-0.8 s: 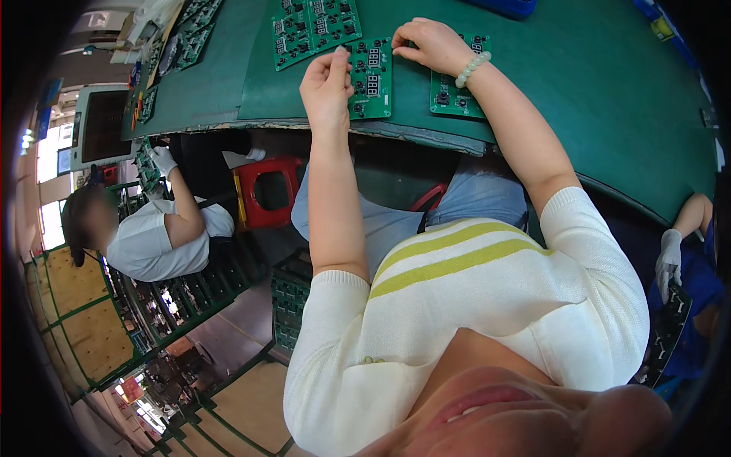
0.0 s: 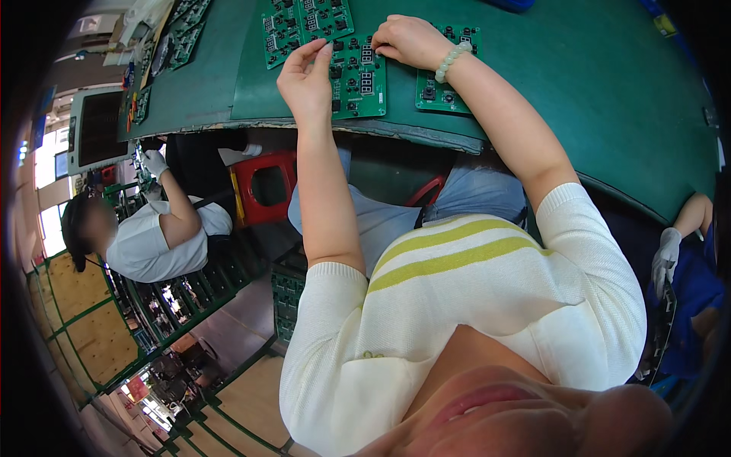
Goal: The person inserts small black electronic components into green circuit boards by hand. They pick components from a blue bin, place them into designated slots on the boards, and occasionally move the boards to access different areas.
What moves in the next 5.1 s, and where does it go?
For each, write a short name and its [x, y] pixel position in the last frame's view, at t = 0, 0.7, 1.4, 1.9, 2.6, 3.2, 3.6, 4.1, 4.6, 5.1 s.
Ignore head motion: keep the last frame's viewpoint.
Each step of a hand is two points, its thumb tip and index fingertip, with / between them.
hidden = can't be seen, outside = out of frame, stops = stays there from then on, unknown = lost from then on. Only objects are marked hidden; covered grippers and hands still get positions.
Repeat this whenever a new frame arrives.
left hand: [328, 47]/[325, 44] [371, 53]/[370, 45] [367, 52]/[366, 50] [367, 50]/[362, 50] [372, 57]/[369, 55] [308, 77]/[302, 73] [318, 122]/[327, 105] [407, 155]/[409, 135] [426, 175]/[427, 153] [422, 175]/[428, 178]
right hand: [381, 50]/[379, 48] [392, 31]/[376, 25] [396, 38]/[385, 37] [396, 44]/[386, 44] [394, 53]/[384, 50] [395, 53]/[378, 52] [396, 50]/[381, 47] [419, 163]/[416, 155] [466, 119]/[460, 111] [458, 112]/[458, 104]

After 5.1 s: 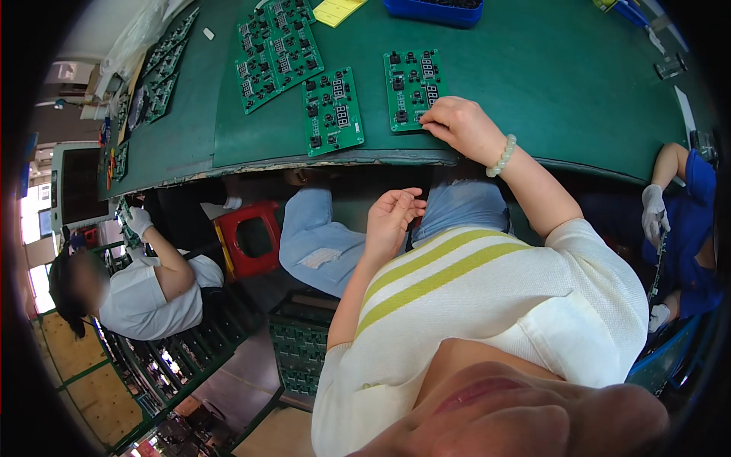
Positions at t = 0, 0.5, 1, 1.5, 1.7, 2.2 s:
left hand: [406, 194]/[412, 196] [409, 196]/[413, 191] [402, 188]/[409, 190] [404, 164]/[411, 170] [401, 164]/[411, 170] [356, 160]/[356, 152]
right hand: [430, 128]/[428, 121] [430, 134]/[434, 129] [431, 131]/[433, 126] [416, 182]/[407, 166] [417, 175]/[414, 162] outside

